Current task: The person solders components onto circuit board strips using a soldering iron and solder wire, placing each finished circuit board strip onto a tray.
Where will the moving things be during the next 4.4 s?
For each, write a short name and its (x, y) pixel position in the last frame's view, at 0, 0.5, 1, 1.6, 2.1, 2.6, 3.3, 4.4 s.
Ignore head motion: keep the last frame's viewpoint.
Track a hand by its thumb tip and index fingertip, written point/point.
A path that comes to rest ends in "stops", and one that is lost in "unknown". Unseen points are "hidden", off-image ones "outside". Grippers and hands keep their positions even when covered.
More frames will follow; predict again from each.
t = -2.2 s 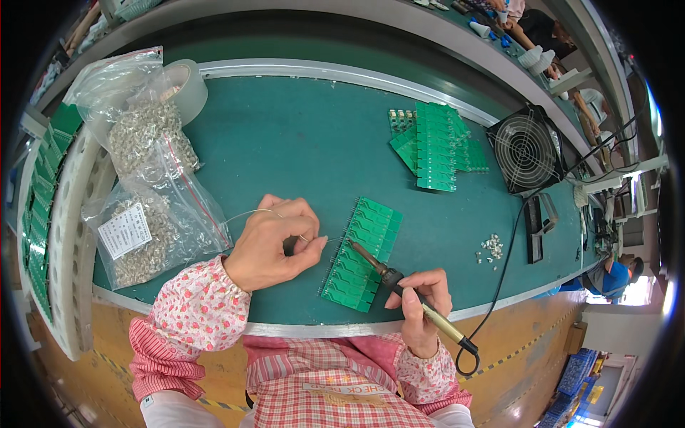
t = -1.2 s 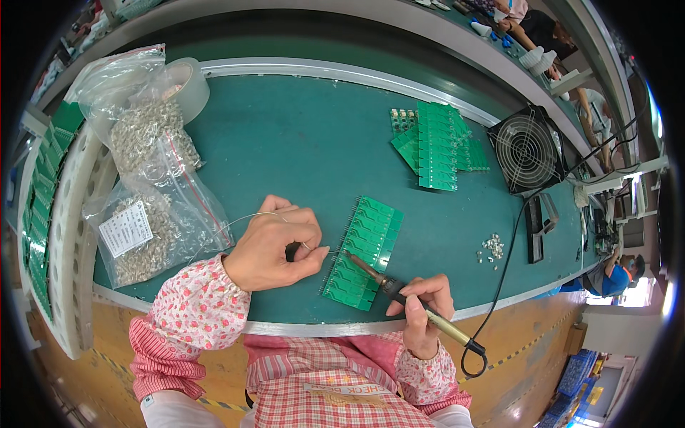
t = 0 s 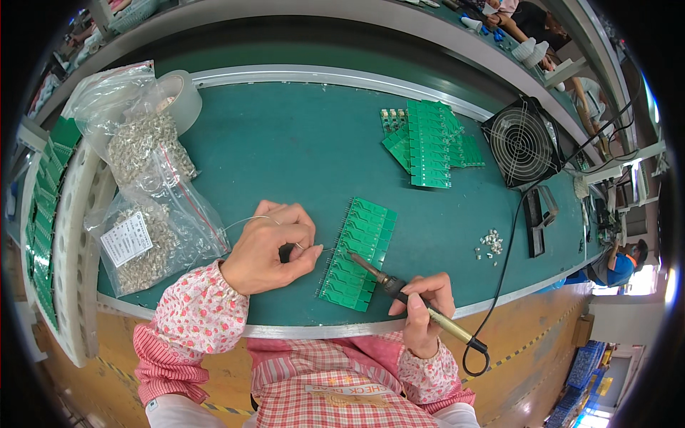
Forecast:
soldering iron: (406, 294) (398, 292) (397, 294) (400, 304) (396, 302) (396, 302) (396, 301) (399, 314)
left hand: (315, 253)/(289, 259) (316, 257)/(289, 261) (318, 255)/(292, 261) (312, 265)/(288, 268) (319, 265)/(295, 265) (316, 265)/(293, 267) (319, 265)/(294, 266) (310, 271)/(287, 273)
right hand: (409, 296)/(409, 288) (401, 293)/(403, 286) (400, 296)/(403, 289) (409, 304)/(407, 298) (402, 304)/(402, 298) (402, 305)/(402, 298) (402, 303)/(402, 295) (407, 314)/(406, 308)

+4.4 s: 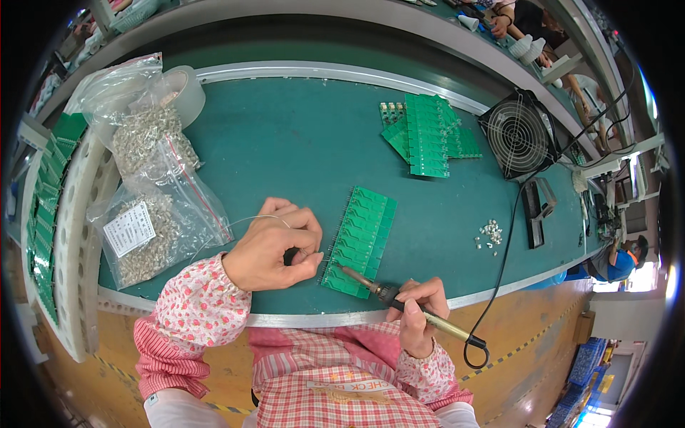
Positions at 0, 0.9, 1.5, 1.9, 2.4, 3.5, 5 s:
thin solder wire: (264, 215) (270, 220) (272, 219) (272, 220) (268, 216) (269, 226) (269, 231)
left hand: (312, 260)/(290, 261) (318, 260)/(297, 262) (320, 258)/(299, 259) (320, 260)/(301, 259) (319, 258)/(300, 257) (314, 269)/(303, 270) (321, 270)/(314, 262)
right hand: (409, 301)/(408, 295) (398, 300)/(401, 296) (402, 299)/(401, 293) (399, 298)/(400, 294) (406, 299)/(407, 293) (399, 308)/(400, 302) (395, 308)/(397, 304)

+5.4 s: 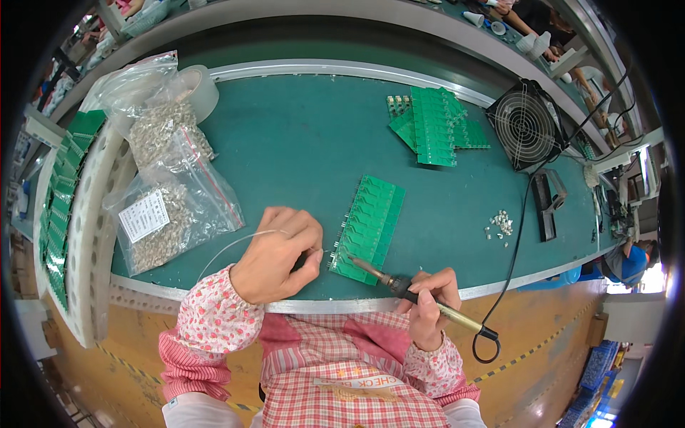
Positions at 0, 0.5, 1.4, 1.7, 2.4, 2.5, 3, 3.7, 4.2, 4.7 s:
soldering iron: (411, 291) (402, 301) (399, 301) (403, 298) (399, 299) (399, 299) (398, 275) (411, 195) (477, 234) (470, 238)
thin solder wire: (264, 231) (268, 245) (268, 245) (267, 244) (270, 245) (270, 245) (277, 284) (265, 273) (293, 240) (308, 217)
green circuit board strip: (367, 229) (367, 229) (367, 229) (367, 229) (367, 229) (367, 229) (367, 229) (366, 229) (397, 236) (394, 228)
left hand: (313, 258)/(309, 253) (318, 271)/(312, 270) (318, 270)/(317, 267) (319, 268)/(317, 263) (321, 269)/(318, 265) (321, 268)/(318, 265) (336, 300)/(333, 292) (294, 272)/(285, 279) (324, 249)/(323, 251) (330, 228)/(338, 227)
right hand: (419, 292)/(417, 288) (409, 298)/(408, 295) (404, 300)/(406, 296) (410, 297)/(408, 293) (403, 298)/(403, 295) (404, 298)/(403, 295) (375, 305)/(380, 289) (394, 224)/(398, 193) (447, 233)/(466, 225) (446, 241)/(463, 234)

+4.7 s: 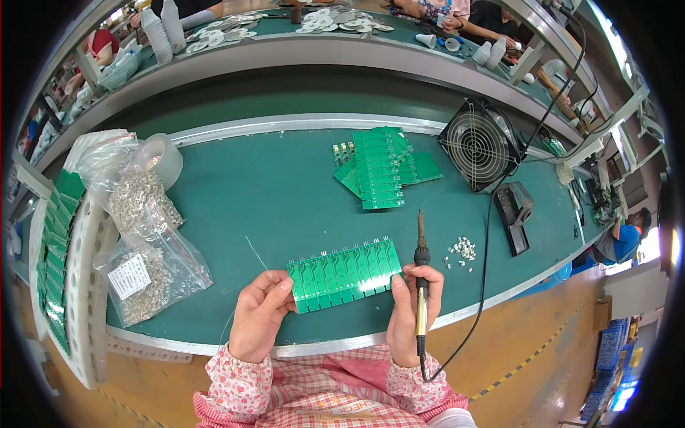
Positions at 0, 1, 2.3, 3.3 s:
green circuit board strip: (345, 275) (343, 276) (202, 232) (71, 191)
left hand: (285, 282)/(294, 279) (287, 285)/(292, 281) (162, 299)/(165, 288) (90, 172)/(92, 174)

